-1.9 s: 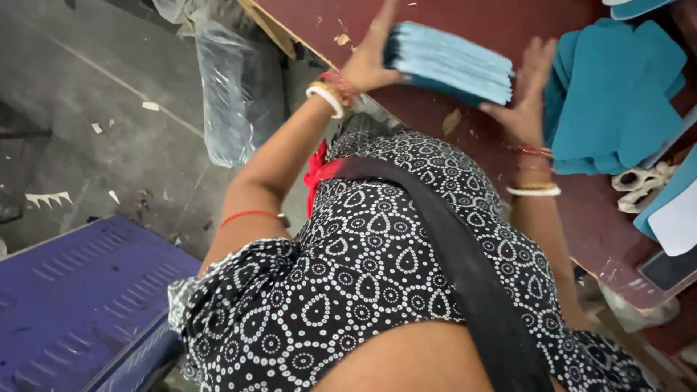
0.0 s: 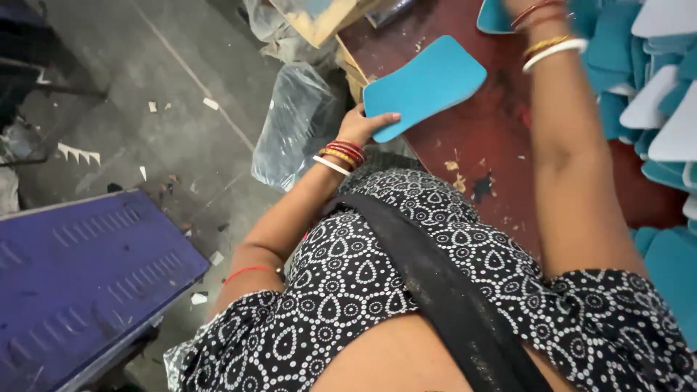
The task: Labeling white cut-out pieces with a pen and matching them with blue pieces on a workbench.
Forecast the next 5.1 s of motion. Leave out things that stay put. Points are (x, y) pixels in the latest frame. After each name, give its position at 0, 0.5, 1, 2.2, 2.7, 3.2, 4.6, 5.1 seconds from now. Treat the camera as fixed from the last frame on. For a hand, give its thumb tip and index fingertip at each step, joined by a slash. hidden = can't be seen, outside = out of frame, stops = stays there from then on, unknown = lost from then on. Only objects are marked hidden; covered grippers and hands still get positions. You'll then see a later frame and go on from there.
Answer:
stack of blue cut-out pieces: (425, 87) (408, 73) (406, 72) (403, 67) (405, 66) (408, 68) outside outside
blue and white cut-out piece: (495, 15) (482, 42) (485, 59) (489, 29) (498, 25) (542, 79) (483, 164) (468, 160)
left hand: (394, 116)/(384, 110) (384, 103)/(373, 98) (381, 96)/(371, 87) (382, 98)/(367, 90) stops

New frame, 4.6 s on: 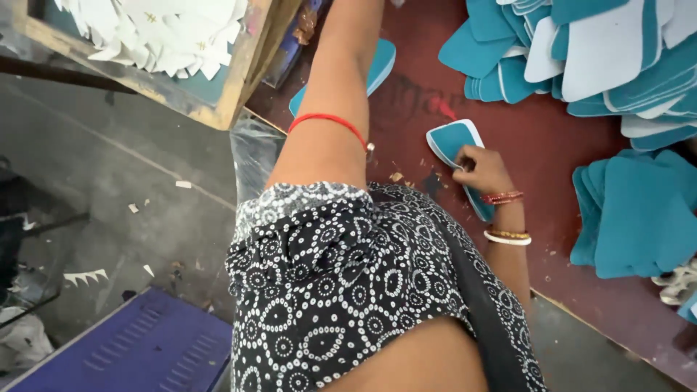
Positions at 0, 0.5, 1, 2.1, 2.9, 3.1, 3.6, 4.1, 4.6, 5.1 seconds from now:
second stack of blue cut-out pieces: (634, 215) (634, 215) (634, 215) (634, 215) (623, 105) (610, 91) (663, 82) (619, 89) (621, 100) (611, 93)
blue and white cut-out piece: (462, 158) (444, 151) (418, 140) (475, 58) stops
right hand: (457, 171)/(461, 161) (440, 169)/(446, 161) (434, 153)/(444, 144) unknown

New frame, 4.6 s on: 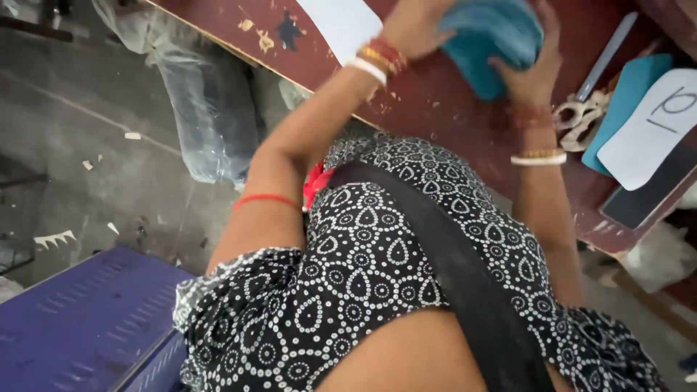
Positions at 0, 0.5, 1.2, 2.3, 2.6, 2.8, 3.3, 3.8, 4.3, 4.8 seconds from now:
second stack of blue cut-out pieces: (492, 41) (481, 39) (457, 78) (450, 53) (442, 62) (448, 47) (449, 62) (444, 58) (438, 79) (453, 66)
right hand: (489, 71)/(542, 11) (502, 56)/(517, 8) (504, 92)/(523, 39) (469, 98)/(531, 24) (464, 92)/(499, 42) (475, 88)/(505, 44) (466, 95)/(519, 36) (454, 108)/(515, 42) (468, 113)/(487, 66) (504, 110)/(481, 86)

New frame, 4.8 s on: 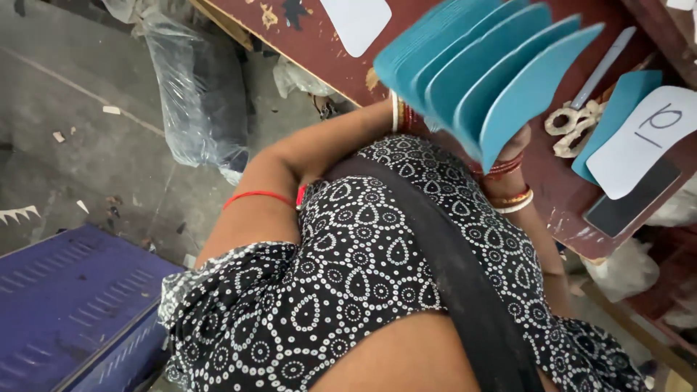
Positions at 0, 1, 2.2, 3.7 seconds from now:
second stack of blue cut-out pieces: (485, 76) (480, 67) outside (319, 2)
blue and white cut-out piece: (357, 22) (357, 22) (357, 22) (436, 56)
left hand: (436, 99)/(461, 41) (444, 86)/(449, 28) unknown
right hand: (522, 125)/(500, 98) (498, 110)/(537, 70) (378, 45)/(373, 41) (449, 74)/(475, 60)

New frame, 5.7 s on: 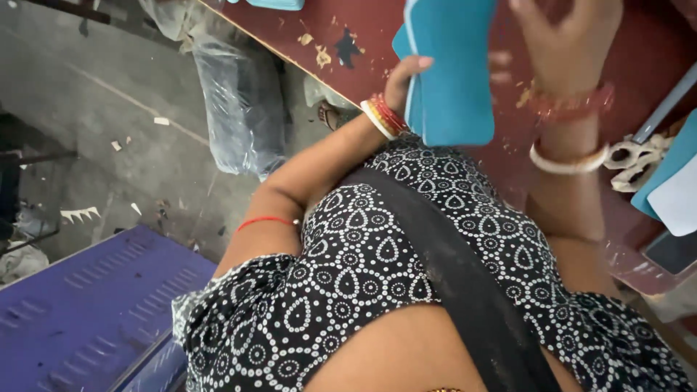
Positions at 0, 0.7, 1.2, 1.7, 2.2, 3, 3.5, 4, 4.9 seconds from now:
bunch of blue and white pieces: (450, 71) (406, 65) (341, 47) (373, 50) (391, 52) (375, 50) (380, 53) (379, 48) (368, 59)
blue cut-out piece with white back: hidden (444, 48) (395, 28) outside stops
blue cut-out piece with white back: hidden hidden hidden hidden (476, 26) (503, 59) stops
blue cut-out piece with white back: hidden hidden hidden hidden hidden hidden (396, 56) (393, 46) (548, 81)
left hand: (425, 56)/(492, 40) (395, 73)/(419, 41) (320, 39)/(362, 11) (373, 54)/(393, 49) (374, 29)/(396, 33) (365, 16)/(397, 31) (385, 52)/(393, 47) (377, 54)/(387, 41) (347, 18)/(386, 31)

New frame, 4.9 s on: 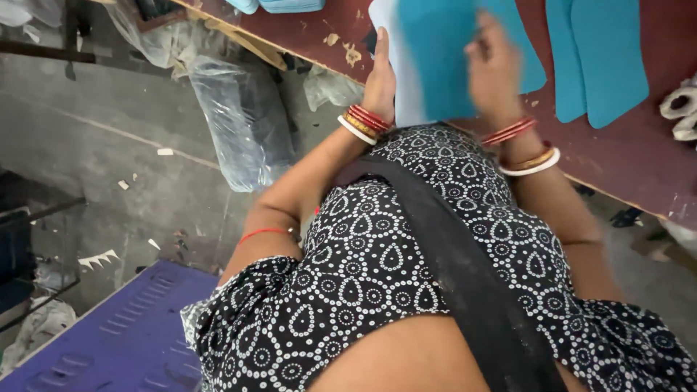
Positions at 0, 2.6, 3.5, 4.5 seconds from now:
bunch of blue and white pieces: (405, 65) (511, 9) (479, 33) (476, 43)
left hand: (380, 31)/(419, 32) (486, 22)/outside outside (476, 32)/outside

